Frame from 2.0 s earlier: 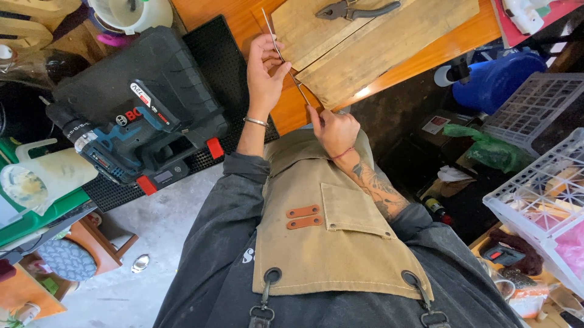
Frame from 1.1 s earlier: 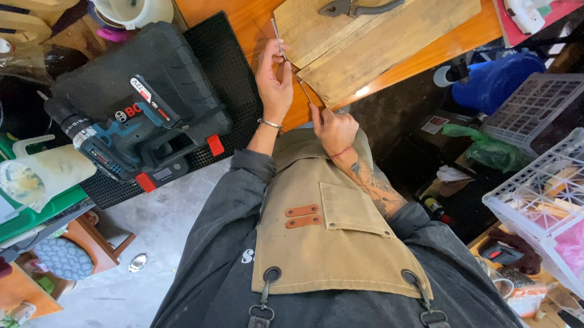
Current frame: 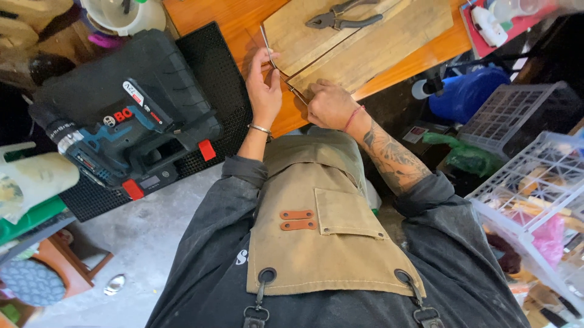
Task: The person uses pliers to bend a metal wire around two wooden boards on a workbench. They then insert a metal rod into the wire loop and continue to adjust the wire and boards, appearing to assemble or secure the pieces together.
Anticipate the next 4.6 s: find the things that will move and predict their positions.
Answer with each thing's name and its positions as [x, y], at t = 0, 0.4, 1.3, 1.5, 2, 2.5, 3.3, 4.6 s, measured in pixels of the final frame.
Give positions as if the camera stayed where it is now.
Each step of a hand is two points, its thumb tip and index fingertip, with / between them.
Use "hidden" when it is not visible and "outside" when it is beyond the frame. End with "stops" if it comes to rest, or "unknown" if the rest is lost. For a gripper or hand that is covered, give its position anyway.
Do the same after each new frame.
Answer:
thin metal rod: [278, 71] [283, 75] [290, 81] [289, 82] [287, 83] [284, 81] [285, 77] [283, 76]
left hand: [275, 71]/[271, 51] [275, 67]/[276, 54] [298, 71]/[277, 54] [297, 71]/[277, 54] [287, 64]/[277, 55] [290, 62]/[278, 56] [307, 84]/[282, 55] [290, 77]/[280, 59]
right hand: [304, 110]/[319, 112] [316, 105]/[327, 104] [311, 107]/[318, 104] [309, 112]/[313, 102] [306, 113]/[295, 96] [303, 109]/[295, 94] [290, 63]/[292, 72] [265, 37]/[252, 16]

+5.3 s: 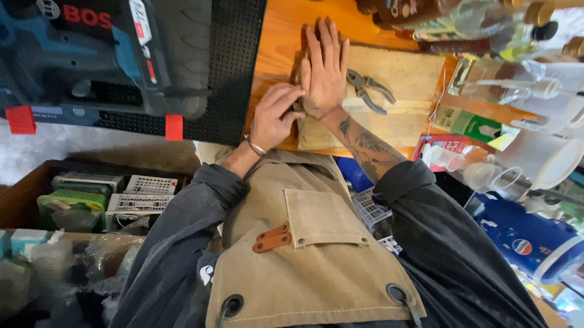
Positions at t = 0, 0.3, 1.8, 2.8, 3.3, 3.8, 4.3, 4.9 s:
thin metal rod: [299, 102] [305, 110] [299, 109] [300, 111] [295, 108] [299, 111] [304, 115] [299, 122]
left hand: [306, 111]/[305, 93] [310, 114]/[305, 96] [295, 109]/[299, 100] [286, 110]/[300, 101] [298, 116]/[294, 85] [313, 124]/[299, 92] [306, 108]/[304, 107] [304, 118]/[304, 110]
right hand: [306, 60]/[308, 28] [314, 69]/[314, 42] [308, 57]/[304, 39] [304, 69]/[302, 42] [307, 68]/[304, 39] [310, 67]/[303, 38] [307, 67]/[301, 40] [321, 71]/[316, 47]

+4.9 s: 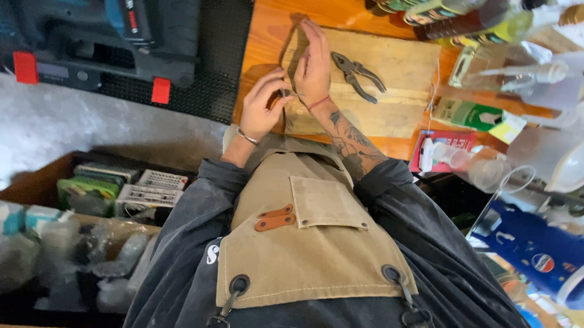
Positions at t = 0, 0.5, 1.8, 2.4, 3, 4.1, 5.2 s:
thin metal rod: [284, 97] [290, 94] [291, 92] [290, 80] [288, 78] [286, 81] [280, 85]
left hand: [289, 93]/[288, 85] [287, 93]/[284, 83] [284, 88]/[288, 83] [288, 86]/[289, 84] [284, 91]/[281, 101] [285, 101]/[287, 114] [283, 102]/[283, 107]
right hand: [307, 48]/[302, 22] [300, 41]/[302, 16] [285, 88]/[289, 86] [276, 65]/[289, 67] [274, 63]/[287, 65] [271, 64]/[288, 66] [268, 63]/[279, 58]

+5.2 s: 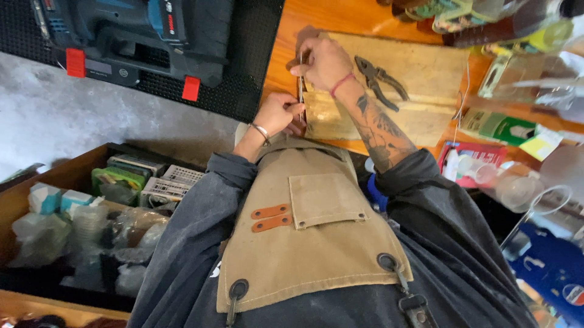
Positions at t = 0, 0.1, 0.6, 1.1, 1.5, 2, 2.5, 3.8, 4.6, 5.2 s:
thin metal rod: [464, 98] [464, 98] [464, 98] [464, 98] [464, 98] [464, 98] [464, 98] [434, 137] [443, 147] [444, 141]
left hand: [304, 108]/[303, 112] [305, 106]/[303, 111] [307, 107]/[300, 104] [307, 108]/[298, 106] [343, 151]/[355, 97] [328, 140]/[349, 93] [338, 141]/[361, 95] [337, 151]/[356, 107] [463, 130]/[434, 120] [462, 122]/[433, 115]
right hand: [291, 71]/[302, 66] [292, 69]/[302, 67] [290, 69]/[303, 72] [313, 71]/[321, 51] [435, 127]/[445, 123] [405, 134]/[427, 134] [397, 140]/[417, 139] [414, 144]/[419, 143] [422, 149]/[416, 155] [416, 149]/[409, 155]

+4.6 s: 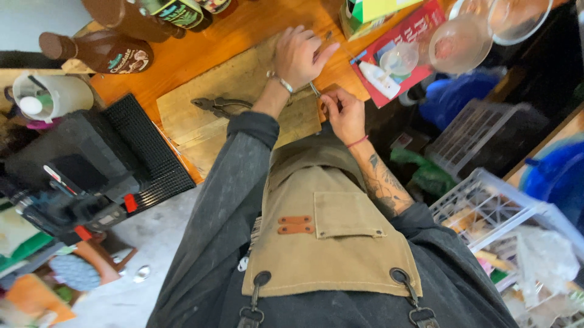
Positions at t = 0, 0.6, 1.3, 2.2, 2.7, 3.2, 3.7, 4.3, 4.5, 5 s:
left hand: [338, 45]/[313, 59] [333, 37]/[308, 57] [333, 54]/[327, 39] [312, 71]/[302, 37] [311, 69]/[299, 34] [310, 67]/[299, 34] [305, 67]/[298, 33] stops

